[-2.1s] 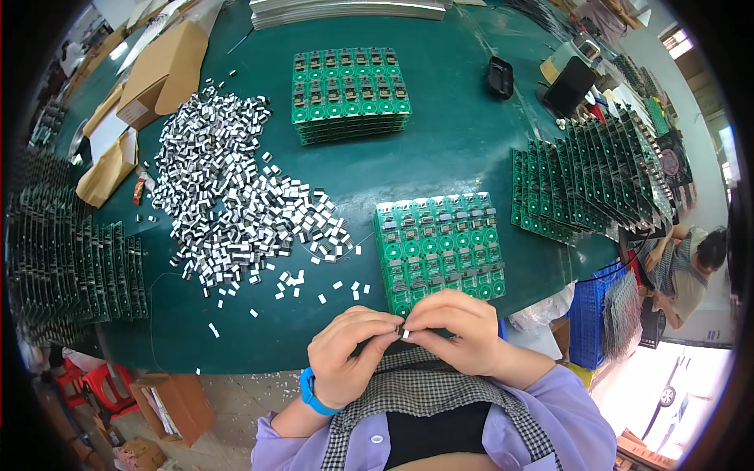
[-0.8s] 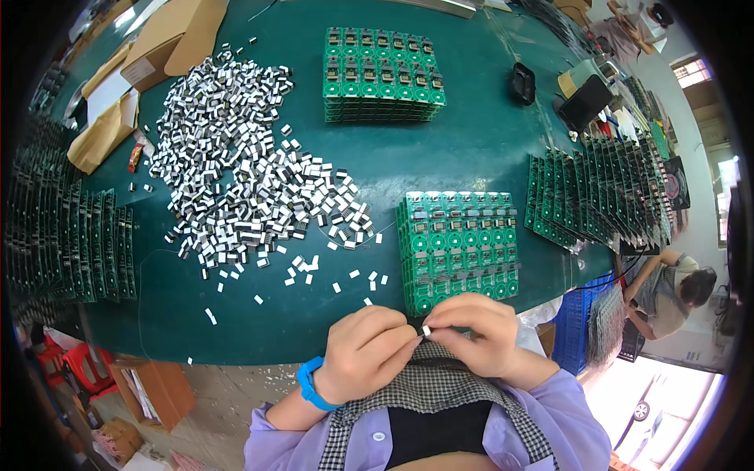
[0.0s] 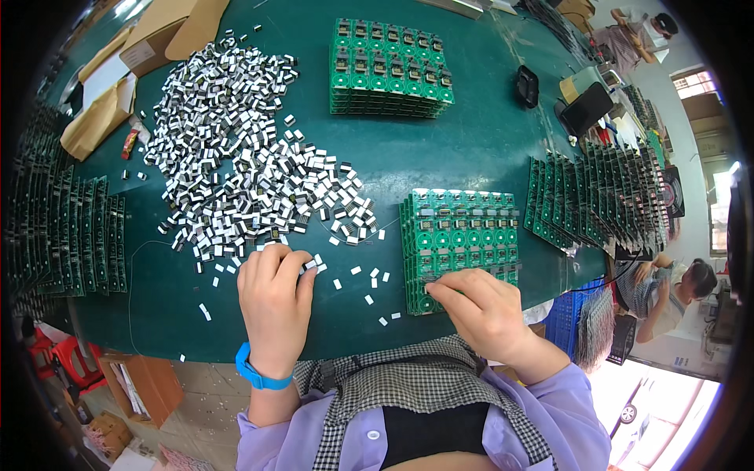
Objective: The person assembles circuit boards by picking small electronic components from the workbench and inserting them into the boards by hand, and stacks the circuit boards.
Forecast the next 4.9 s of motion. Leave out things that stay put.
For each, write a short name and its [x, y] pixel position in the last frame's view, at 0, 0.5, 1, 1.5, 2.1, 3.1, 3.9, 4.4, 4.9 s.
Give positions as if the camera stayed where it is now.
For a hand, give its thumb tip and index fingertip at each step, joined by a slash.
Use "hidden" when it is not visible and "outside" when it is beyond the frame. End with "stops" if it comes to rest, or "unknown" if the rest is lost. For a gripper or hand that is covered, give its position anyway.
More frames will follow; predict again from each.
small black and white component: [310, 265] [407, 321] [431, 341] [435, 341] [433, 334] [437, 336] [449, 285] stops
small black and white component: hidden hidden hidden hidden hidden hidden [299, 268] [301, 266] [426, 330]
left hand: [309, 273]/[303, 263] [396, 321]/[402, 307] [417, 337]/[417, 334] [422, 339]/[417, 333] [418, 344]/[420, 326] [417, 337]/[418, 327] [300, 274]/[294, 258] [291, 273]/[294, 259] [415, 333]/[417, 318]
right hand: [450, 305]/[436, 285] [423, 329]/[424, 310] [423, 347]/[431, 329] [428, 346]/[436, 330] [436, 338]/[435, 331] [430, 340]/[439, 324] [462, 295]/[456, 282] [464, 298]/[451, 282] [427, 341]/[435, 323]

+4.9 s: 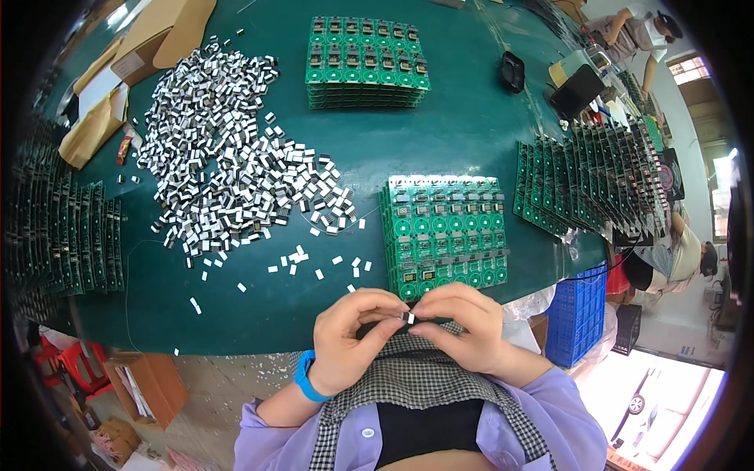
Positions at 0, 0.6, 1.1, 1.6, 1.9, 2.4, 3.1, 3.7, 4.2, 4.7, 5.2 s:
small black and white component: [409, 318] [420, 336] [428, 321] [442, 315] [441, 318] [445, 273] stops
small black and white component: hidden hidden hidden hidden hidden [331, 238] [424, 319] [428, 327] [433, 338] [439, 320] [462, 269]
left hand: [399, 322]/[399, 306] [406, 330]/[407, 324] [411, 324]/[419, 312] [421, 322]/[425, 311] [420, 324]/[427, 314] [328, 248]/[326, 227] [411, 322]/[415, 311] [422, 329]/[417, 321] [423, 336]/[421, 330] [427, 324]/[427, 314] [313, 231]/[313, 207]
right hand: [412, 330]/[418, 311] [417, 339]/[421, 325] [429, 326]/[435, 313] [440, 322]/[446, 307] [438, 327]/[442, 311] [459, 282]/[453, 269] [421, 326]/[426, 309] [432, 326]/[421, 317] [424, 345]/[430, 328] [433, 329]/[446, 313] [471, 276]/[469, 265]

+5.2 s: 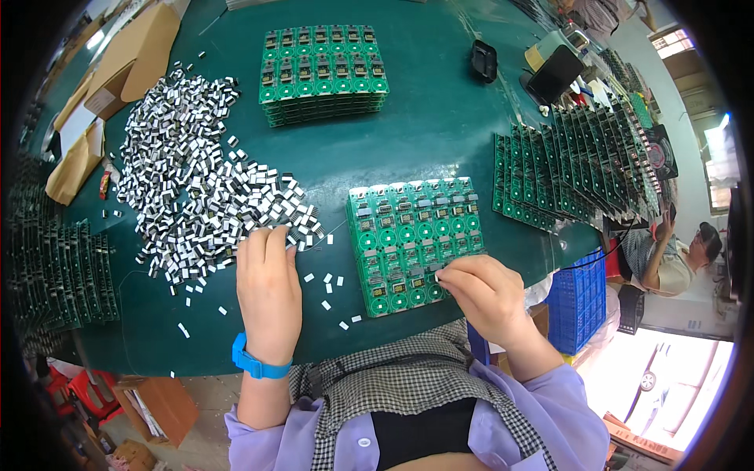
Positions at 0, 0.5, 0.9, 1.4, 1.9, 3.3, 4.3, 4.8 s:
small black and white component: [291, 247] [301, 264] [394, 329] [398, 340] [402, 340] [413, 337] [452, 275] [452, 274]
small black and white component: hidden hidden hidden hidden hidden hidden [305, 247] [407, 350]
left hand: [284, 251]/[281, 228] [292, 273]/[292, 262] [386, 332]/[386, 321] [389, 346]/[388, 327] [394, 343]/[393, 327] [396, 334]/[397, 330] [299, 257]/[301, 237] [399, 352]/[398, 311]
right hand: [450, 282]/[445, 273] [448, 288]/[440, 271] [398, 339]/[399, 312] [401, 346]/[404, 323] [405, 347]/[407, 329] [416, 334]/[421, 322] [463, 283]/[459, 270] [407, 360]/[404, 343]

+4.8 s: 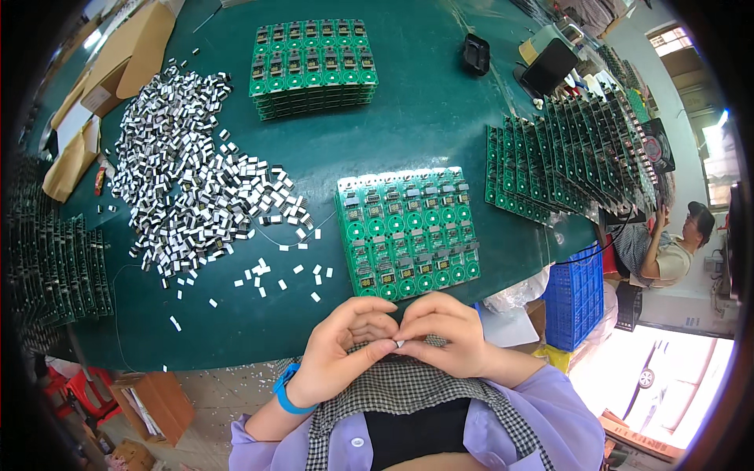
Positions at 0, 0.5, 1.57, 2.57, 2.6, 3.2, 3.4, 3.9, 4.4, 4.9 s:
small black and white component: [398, 343] [401, 336] [407, 343] [461, 261] [460, 260] hidden hidden hidden [461, 259] [461, 259]
small black and white component: hidden hidden hidden hidden hidden hidden hidden hidden [339, 279] [421, 350]
left hand: [389, 344]/[389, 303] [390, 340]/[391, 326] [399, 347]/[399, 334] [294, 245]/[291, 225] [293, 244]/[291, 226] [284, 248]/[287, 236] [296, 250]/[293, 236] [303, 247]/[301, 228] [333, 289]/[332, 265] [407, 357]/[405, 350]
right hand: [398, 353]/[395, 335] [401, 345]/[405, 326] [405, 353]/[406, 337] [473, 269]/[469, 258] [473, 270]/[467, 258] [449, 281]/[452, 268] [407, 286]/[399, 276] [411, 283]/[398, 271] [422, 319]/[427, 304] [414, 354]/[420, 339]

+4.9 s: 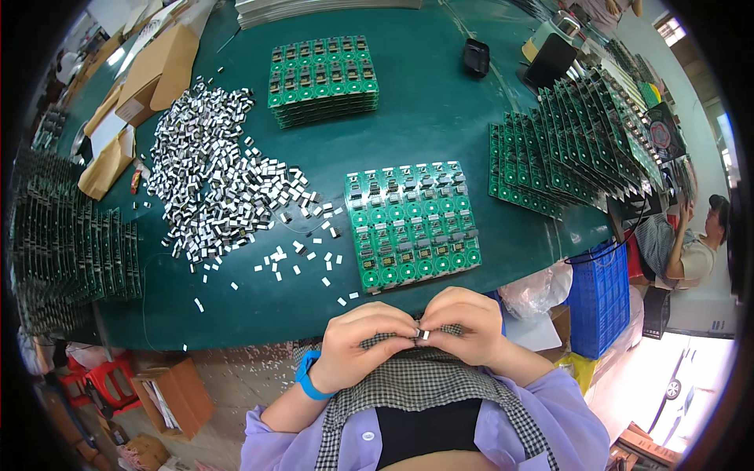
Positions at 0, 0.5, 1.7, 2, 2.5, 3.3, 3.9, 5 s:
green circuit board panel: [413, 224] [413, 224] [413, 224] [413, 224] [413, 224] [413, 224] [413, 224] [398, 189]
small black and white component: [423, 334] [428, 329] [471, 244] [471, 243] [473, 243] [471, 238] [471, 239] hidden
left hand: [410, 341]/[406, 333] [419, 332]/[418, 319] [388, 290]/[357, 228] [388, 289]/[355, 227] unknown
right hand: [417, 339]/[421, 323] [425, 339]/[427, 323] [484, 255]/[480, 243] [484, 253]/[481, 243] [485, 251]/[481, 239] [487, 246]/[481, 233] [483, 247]/[480, 236] [448, 249]/[464, 178]

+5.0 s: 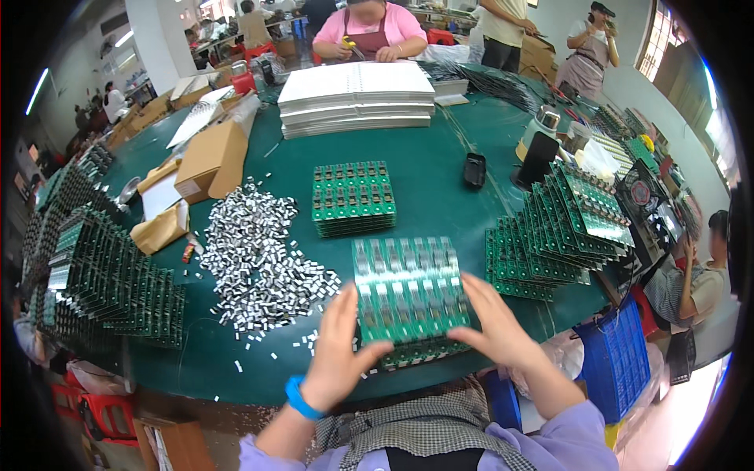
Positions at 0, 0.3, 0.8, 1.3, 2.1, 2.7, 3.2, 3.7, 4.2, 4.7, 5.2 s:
green circuit board panel: [410, 288] [356, 180] stops
small black and white component: hidden hidden hidden hidden hidden hidden hidden [333, 328] [335, 329] [397, 370] [405, 381]
left hand: [383, 345]/[353, 288] [329, 212]/[308, 177] [331, 213]/[312, 184] [313, 172]/[327, 183] [321, 328]/[318, 319] [326, 315]/[324, 315] [334, 319]/[337, 309] [344, 380]/[346, 373] [336, 335]/[333, 320] [387, 376]/[393, 361] [398, 388]/[394, 380]
right hand: [450, 333]/[462, 277] [381, 209]/[400, 176] [377, 208]/[397, 183] [397, 154]/[388, 170] [417, 234]/[406, 216] [424, 342]/[412, 331] [442, 354]/[434, 344] [397, 379]/[386, 364] [372, 397]/[360, 375] [397, 373]/[399, 360] [407, 387]/[401, 367]

